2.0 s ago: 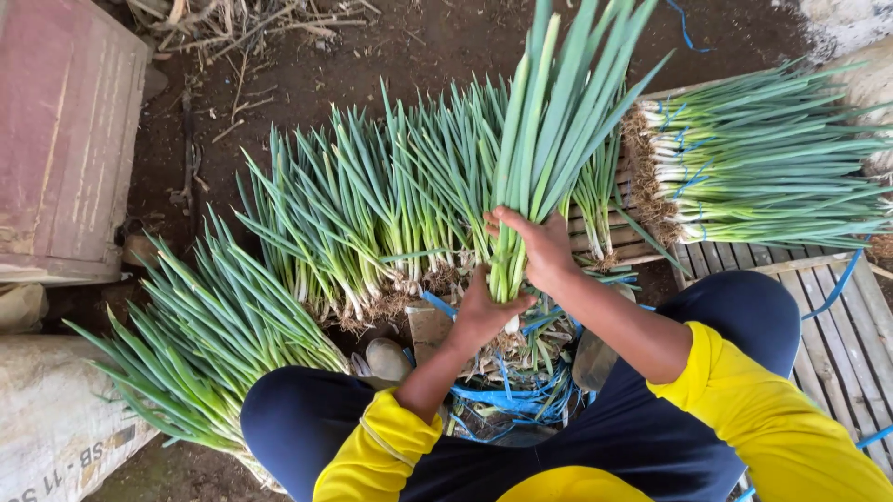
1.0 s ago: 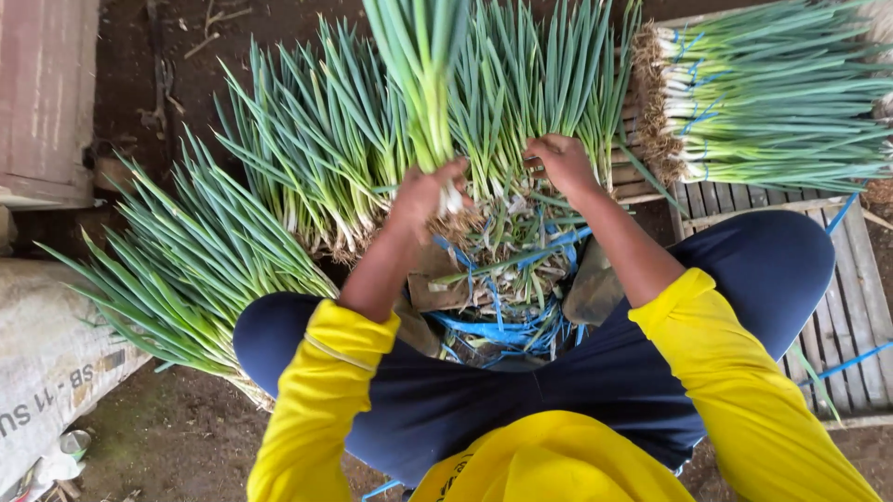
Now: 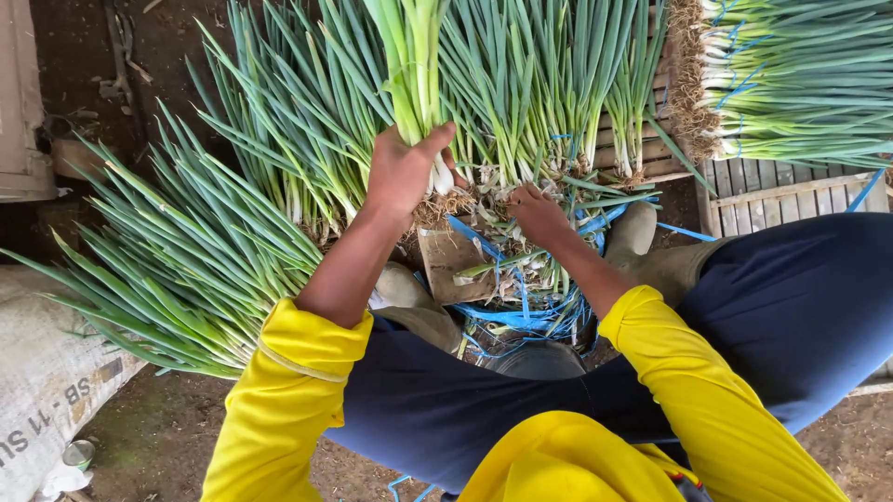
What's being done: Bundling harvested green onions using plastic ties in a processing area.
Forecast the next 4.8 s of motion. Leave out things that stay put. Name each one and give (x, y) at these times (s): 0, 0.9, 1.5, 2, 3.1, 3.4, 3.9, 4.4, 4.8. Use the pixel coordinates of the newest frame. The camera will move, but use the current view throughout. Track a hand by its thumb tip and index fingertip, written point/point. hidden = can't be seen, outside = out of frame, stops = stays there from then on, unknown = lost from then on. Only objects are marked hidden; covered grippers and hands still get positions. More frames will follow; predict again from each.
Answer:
bunch of green onions: (413, 70) (422, 60) (484, 38) (522, 31) outside (636, 37) (669, 50) (721, 75) (697, 62)
blue plastic tie: hidden (536, 168) (535, 156) (534, 163) (568, 157) (558, 155) (539, 150) (518, 144) (524, 138)
left hand: (445, 128)/(449, 149) (467, 146)/(450, 141) (511, 168)/(496, 147) (534, 179)/(519, 155) (513, 130)/(470, 114) (568, 189)/(542, 163) (562, 205)/(548, 142) (570, 230)/(567, 140) (583, 226)/(565, 148)
right hand: (516, 217)/(511, 214) (535, 172)/(537, 162) (532, 166)/(544, 140) (539, 182)/(549, 150) (567, 149)/(563, 144) (537, 166)/(526, 155) (555, 156)/(548, 141) (556, 167)/(556, 134) (553, 165)/(558, 121)

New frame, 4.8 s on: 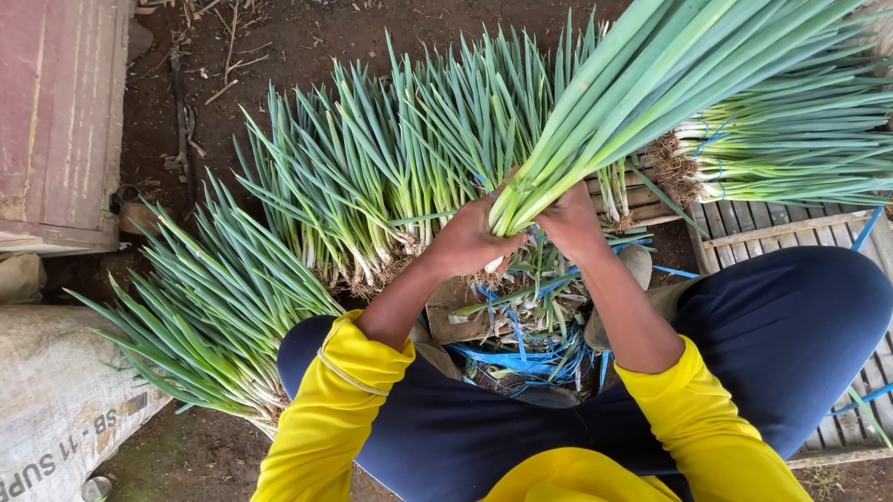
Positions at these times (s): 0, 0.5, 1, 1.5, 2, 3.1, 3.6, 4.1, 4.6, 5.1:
bunch of green onions: (614, 112) (574, 97) (504, 131) (489, 169) (487, 172) (489, 174) (491, 174) stops
blue plastic tie: (481, 180) (470, 173) (469, 207) hidden hidden (499, 248) (501, 223) stops
left hand: (529, 249)/(515, 186) (515, 217)/(505, 205) (510, 231)/(496, 232) (501, 228)/(489, 251) (485, 233)/(485, 255) (486, 254)/(487, 250) (489, 257)/(493, 252) (491, 255)/(493, 254) (499, 253)/(502, 253) (498, 260)/(501, 238)
right hand: (512, 203)/(515, 166) (507, 216)/(506, 210) (517, 231)/(513, 225) (514, 242)/(512, 239) (508, 257)/(522, 239) (504, 255)/(504, 250) (506, 255)/(505, 249) (510, 254)/(502, 250) stops

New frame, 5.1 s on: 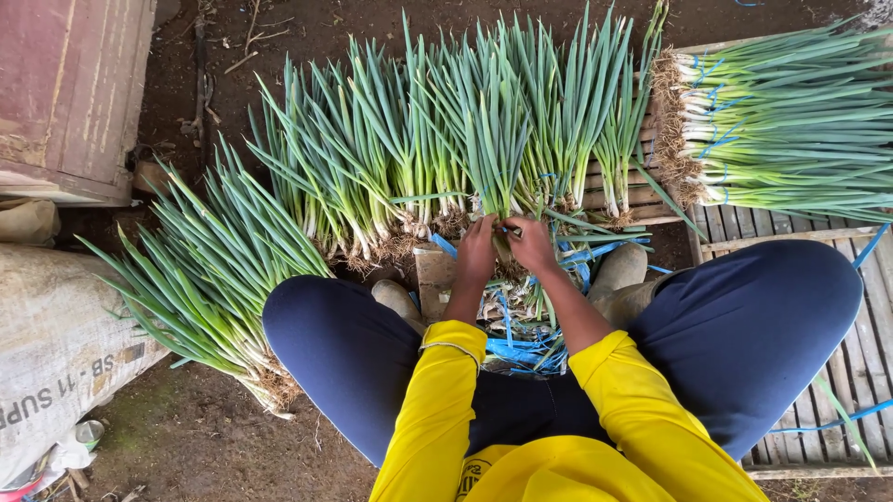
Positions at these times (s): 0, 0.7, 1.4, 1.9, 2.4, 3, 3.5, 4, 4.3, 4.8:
left hand: (490, 240)/(494, 218) (495, 233)/(495, 233) (489, 238)/(488, 232) (486, 233)/(487, 229) (492, 230)/(495, 229) (491, 233)/(492, 233) (486, 240)/(486, 242) (482, 245)/(482, 247) stops
right hand: (504, 233)/(497, 224) (507, 233)/(504, 223) (500, 236)/(493, 218) (503, 236)/(496, 227) (495, 239)/(503, 228) (504, 239)/(500, 235) (507, 246)/(506, 243) (513, 245)/(512, 243) (505, 240)/(504, 239) (501, 244)/(495, 239)

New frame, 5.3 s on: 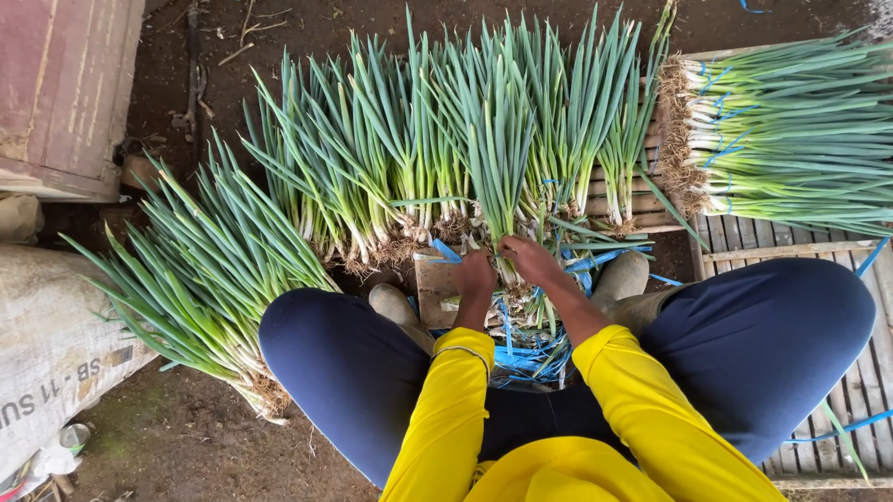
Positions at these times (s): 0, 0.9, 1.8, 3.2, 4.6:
left hand: (488, 259)/(487, 260) (466, 259)/(467, 259) (484, 260)/(477, 251) (483, 260)/(483, 260) (480, 260)/(481, 260)
right hand: (506, 250)/(498, 244) (491, 257)/(487, 255) (491, 258)/(488, 256) (491, 251)/(492, 251) (490, 264)/(489, 263)

